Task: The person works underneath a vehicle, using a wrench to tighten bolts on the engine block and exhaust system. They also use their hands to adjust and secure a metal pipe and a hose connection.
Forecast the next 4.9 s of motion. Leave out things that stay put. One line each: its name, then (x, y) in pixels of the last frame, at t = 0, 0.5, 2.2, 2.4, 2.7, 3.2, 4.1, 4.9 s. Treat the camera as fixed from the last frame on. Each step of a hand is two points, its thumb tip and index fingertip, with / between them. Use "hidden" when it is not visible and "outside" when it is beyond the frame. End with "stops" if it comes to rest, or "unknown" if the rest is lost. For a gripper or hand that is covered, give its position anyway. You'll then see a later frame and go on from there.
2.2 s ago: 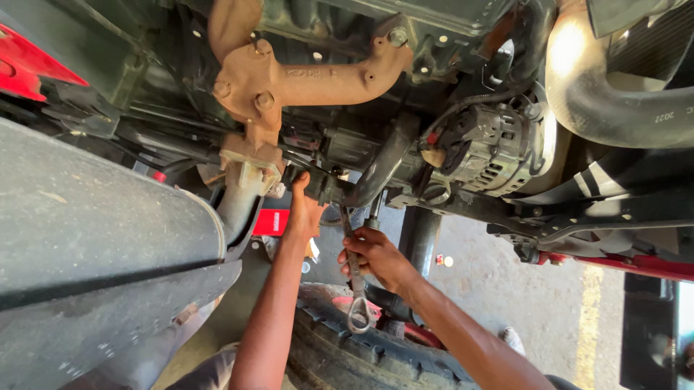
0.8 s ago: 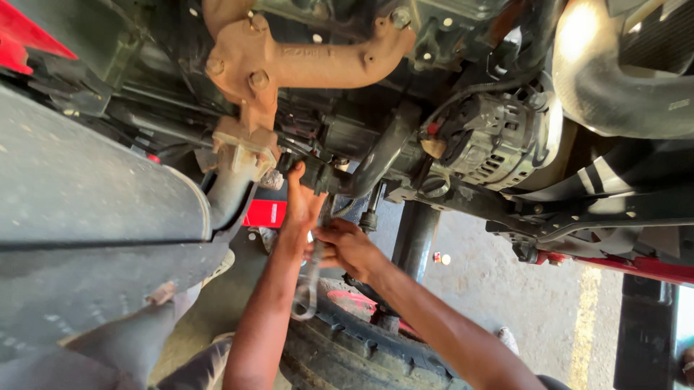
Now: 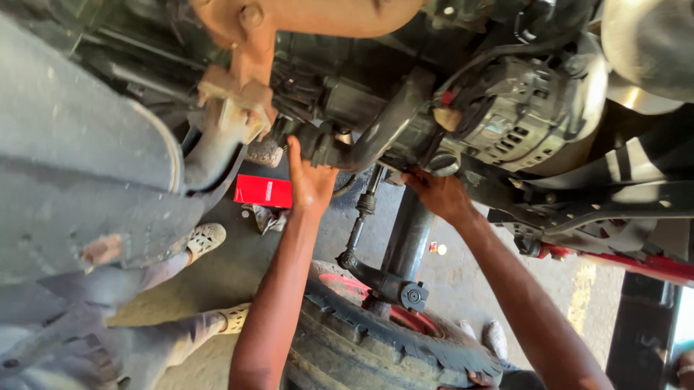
steel combination wrench: (418, 181) (404, 202) (284, 200) (350, 189) (422, 176) (369, 214) (283, 166) (430, 183)
left hand: (288, 142)/(318, 124) (337, 155)/(330, 146) (258, 161)/(274, 117) (296, 125)/(298, 81) (307, 94)/(303, 87) (316, 88)/(309, 72) (311, 100)/(308, 98) (313, 94)/(309, 82)
right hand: (404, 177)/(411, 168) (406, 211)/(404, 208) (304, 184)/(308, 172) (412, 188)/(396, 182) (402, 167)/(408, 184) (365, 201)/(358, 195) (269, 161)/(276, 162) (397, 181)/(390, 178)

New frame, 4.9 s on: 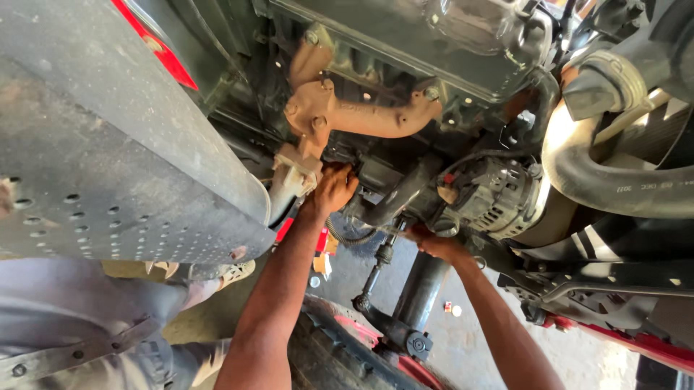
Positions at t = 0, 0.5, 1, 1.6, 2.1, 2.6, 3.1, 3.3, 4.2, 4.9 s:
steel combination wrench: (428, 241) (343, 278) hidden hidden (406, 265) (327, 260) (324, 215) (324, 216) hidden (422, 259)
right hand: (404, 236)/(399, 234) (348, 247)/(344, 251) (319, 211)/(313, 204) (326, 213)/(320, 211) (388, 229)/(376, 235) (343, 224)/(336, 224) (322, 211)/(320, 207) (321, 211)/(319, 206) (378, 236)/(368, 230) (394, 228)/(389, 239)

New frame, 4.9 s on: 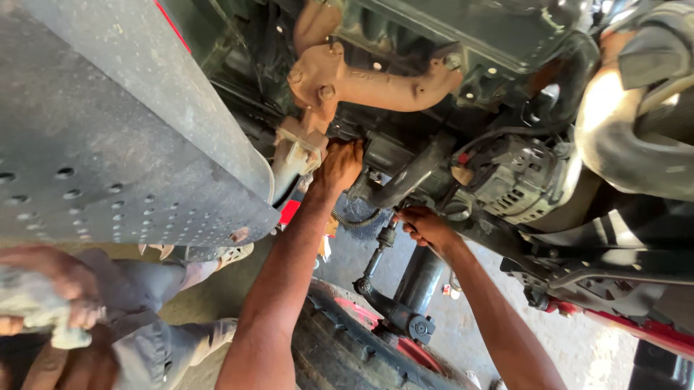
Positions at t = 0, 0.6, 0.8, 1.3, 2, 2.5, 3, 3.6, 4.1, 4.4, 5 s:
steel combination wrench: (429, 245) (333, 241) (336, 251) hidden hidden (333, 248) (336, 249) (389, 264) (326, 218) (328, 228) (333, 248)
right hand: (400, 212)/(395, 224) (344, 214)/(343, 214) (352, 214)/(347, 211) (381, 231)/(378, 237) (399, 237)/(389, 240) (342, 226)/(337, 223) (341, 227)/(339, 225) (379, 230)/(370, 240) (318, 214)/(316, 211) (309, 198)/(314, 193) (338, 219)/(332, 222)

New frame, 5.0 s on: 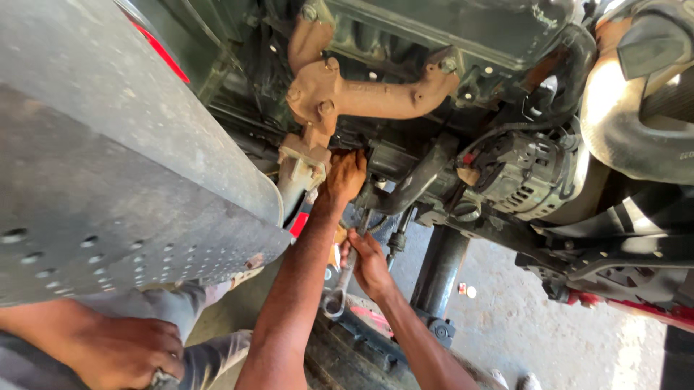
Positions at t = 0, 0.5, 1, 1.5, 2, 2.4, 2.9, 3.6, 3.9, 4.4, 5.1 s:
steel combination wrench: (349, 262) (354, 263) (367, 266) (369, 269) (415, 273) (410, 263) (403, 253) hidden hidden hidden hidden
left hand: (360, 155)/(357, 162) (360, 159)/(358, 157) (356, 159)/(356, 154) (355, 158)/(355, 152) (409, 156)/(409, 153) (460, 157)/(464, 137) (378, 179)/(378, 175) (358, 185)/(359, 188) (358, 185)/(359, 187) (387, 211)/(368, 185) (373, 195)/(368, 183)
right hand: (352, 233)/(346, 236) (356, 232)/(350, 234) (352, 268)/(353, 263) (361, 275)/(363, 264) (417, 237)/(404, 242) (383, 203)/(374, 205) (395, 219)/(391, 222) (344, 229)/(339, 217) (348, 229)/(342, 224) (341, 241)/(328, 243) (342, 249)/(332, 245)

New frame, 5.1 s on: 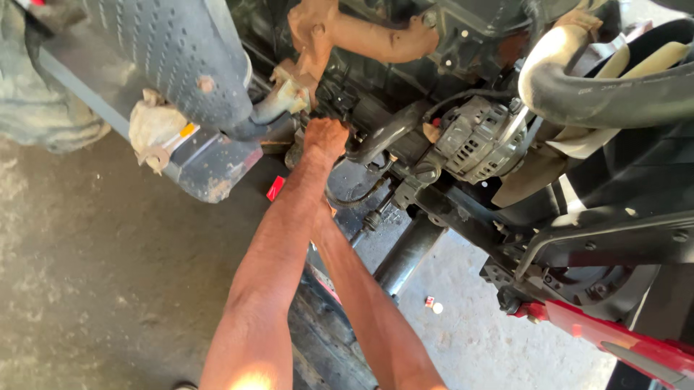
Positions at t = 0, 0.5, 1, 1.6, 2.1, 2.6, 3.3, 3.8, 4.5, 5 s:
steel combination wrench: hidden (314, 202) (316, 199) hidden hidden (282, 173) (281, 176) (278, 162) (279, 174) (277, 173)
right hand: (293, 176)/(287, 173) (308, 184)/(305, 192) (320, 174)/(307, 178) (302, 171)/(295, 168) (285, 155)/(280, 153) (312, 174)/(304, 170) (297, 173)/(295, 167) (278, 168)/(279, 163) (289, 172)/(288, 165) (299, 167)/(288, 167)

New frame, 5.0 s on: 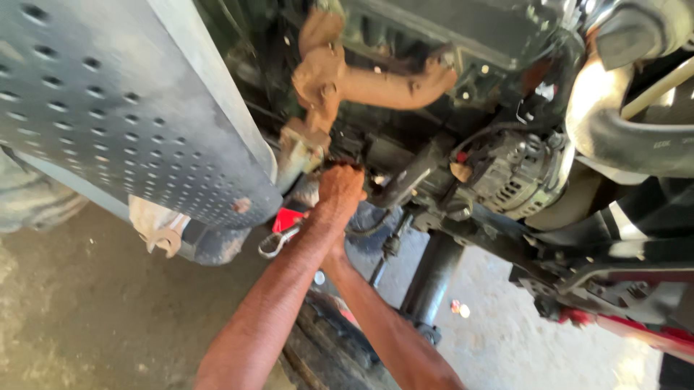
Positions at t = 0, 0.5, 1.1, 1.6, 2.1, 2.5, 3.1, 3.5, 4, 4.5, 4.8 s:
steel combination wrench: (304, 222) (309, 218) (306, 224) (310, 223) (312, 227) (305, 227) (419, 257) (409, 256) (421, 269) (412, 245) (413, 249)
left hand: (364, 194)/(357, 178) (366, 189)/(357, 175) (367, 191)/(359, 168) (366, 187)/(359, 164) (365, 188)/(359, 165) (363, 192)/(351, 169) (355, 200)/(369, 197) (349, 190)/(378, 175) (348, 185)/(369, 174) (417, 245)/(425, 257) (419, 247)/(423, 253)
right hand: (325, 212)/(312, 213) (301, 209)/(296, 213) (301, 215)/(304, 219) (306, 213)/(307, 223) (318, 218)/(306, 223) (310, 220)/(295, 224) (412, 264)/(415, 261) (405, 261)/(407, 249) (425, 280)/(428, 257) (415, 268)/(420, 266) (412, 265)/(417, 263)

